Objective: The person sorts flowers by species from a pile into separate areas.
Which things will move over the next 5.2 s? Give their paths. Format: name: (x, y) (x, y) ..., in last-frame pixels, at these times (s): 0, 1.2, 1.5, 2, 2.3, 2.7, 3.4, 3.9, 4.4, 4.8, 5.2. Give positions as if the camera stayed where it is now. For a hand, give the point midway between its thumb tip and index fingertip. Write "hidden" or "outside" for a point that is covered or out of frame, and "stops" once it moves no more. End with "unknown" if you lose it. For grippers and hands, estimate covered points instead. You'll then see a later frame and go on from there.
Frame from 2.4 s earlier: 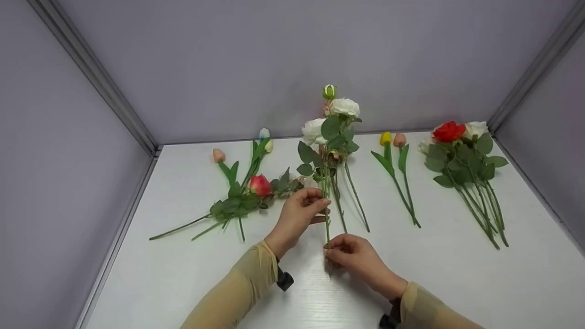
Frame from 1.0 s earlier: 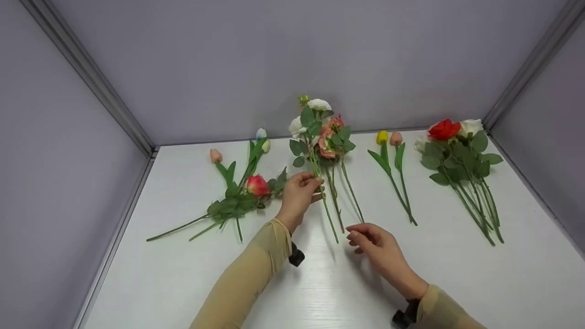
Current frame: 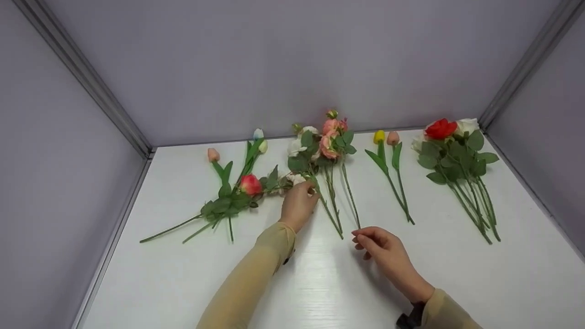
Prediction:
coral pink rose: (214, 209) (214, 209) (214, 209) (214, 209) (197, 225) (185, 202) (276, 162) (308, 168) (314, 172) (317, 175) (333, 175)
left hand: (319, 188) (220, 211) (210, 208) (181, 226) (177, 231) (169, 214) (281, 186) (314, 189) (320, 195) (325, 199) (337, 199)
right hand: (355, 233) (302, 241) (302, 242) (284, 250) (259, 257) (271, 252) (304, 229) (316, 234) (318, 239) (323, 234) (338, 229)

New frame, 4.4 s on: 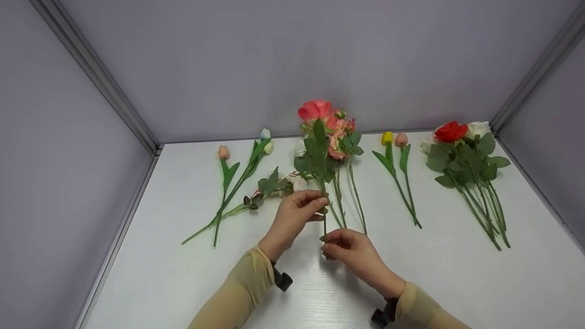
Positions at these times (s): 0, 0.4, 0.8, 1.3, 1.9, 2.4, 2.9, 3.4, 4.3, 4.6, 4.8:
coral pink rose: (322, 174) (325, 177) (341, 177) (427, 158) (500, 162) (491, 168) (490, 173) (484, 174) stops
left hand: (326, 197) (331, 200) (343, 201) (396, 250) (434, 284) unknown
right hand: (323, 241) (329, 236) (344, 231) (423, 205) (492, 204) (497, 206) (497, 213) (494, 212) (406, 201) (318, 229) (275, 251)

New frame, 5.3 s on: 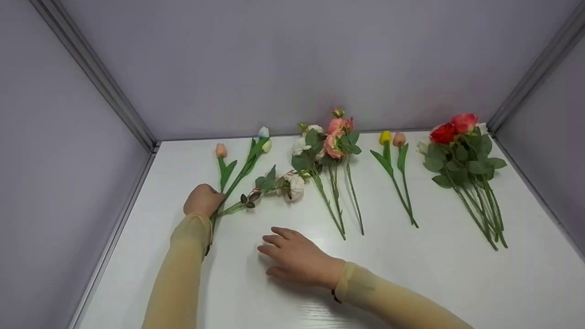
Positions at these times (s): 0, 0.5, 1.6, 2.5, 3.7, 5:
peach pink tulip: (222, 189) (229, 172) (343, 184) (352, 189) (404, 178) (403, 177)
left hand: (221, 196) (234, 178) (347, 201) (354, 205) (381, 267) (303, 204)
right hand: (264, 257) (290, 238) (346, 240) (355, 233) (413, 202) (379, 192)

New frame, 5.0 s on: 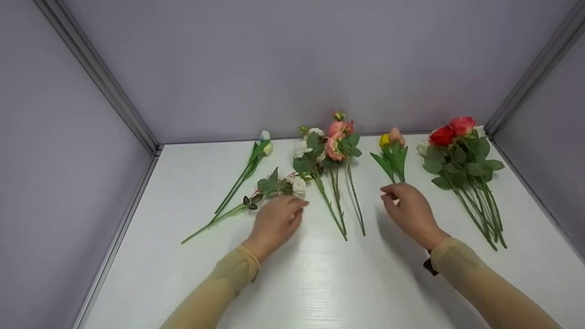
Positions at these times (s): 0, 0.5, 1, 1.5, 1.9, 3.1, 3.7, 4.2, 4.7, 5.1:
blue and white tulip: (248, 168) (248, 168) (247, 167) (297, 152) (346, 162) (349, 170) (371, 166) (390, 173) stops
left hand: (306, 205) (233, 188) (231, 189) (281, 189) (326, 208) (338, 242) (357, 258) (373, 280) stops
right hand: (380, 193) (287, 250) (284, 242) (322, 193) (338, 179) (342, 190) (367, 183) (393, 185) stops

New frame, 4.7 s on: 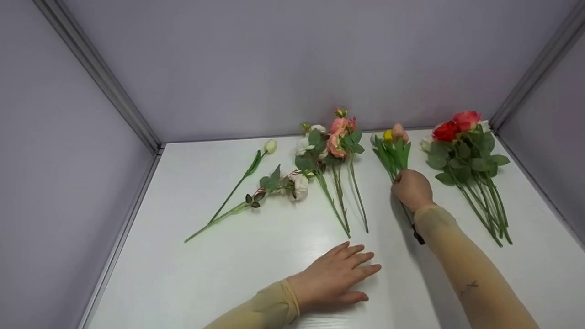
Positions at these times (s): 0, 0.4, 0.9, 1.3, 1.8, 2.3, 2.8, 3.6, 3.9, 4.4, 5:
pale blush peony stem: (260, 195) (260, 195) (260, 195) (260, 195) (260, 195) (260, 195) (261, 198) (301, 178) (323, 162) (328, 165) (323, 170)
right hand: (396, 185) (396, 185) (398, 186) (398, 184) (372, 174) (285, 232) (279, 251) (309, 237) (319, 234) (322, 239) (323, 241)

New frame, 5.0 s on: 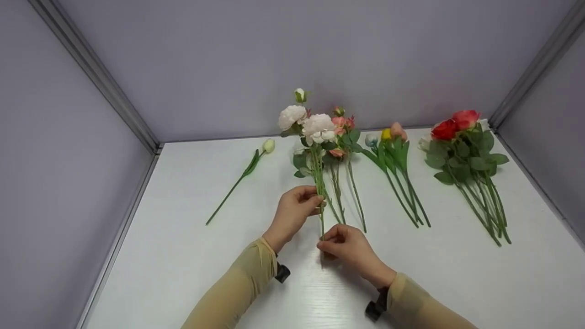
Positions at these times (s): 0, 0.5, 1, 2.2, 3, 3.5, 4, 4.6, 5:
cream white tulip: (241, 178) (241, 178) (241, 178) (241, 178) (241, 178) (241, 178) (241, 180) (236, 188) (228, 190)
left hand: (323, 192) (323, 193) (316, 178) (316, 181) (224, 187) (235, 185) (233, 187) (230, 192) (226, 194)
right hand: (320, 241) (321, 237) (323, 225) (333, 236) (274, 232) (261, 242) (265, 245) (273, 250) (275, 246)

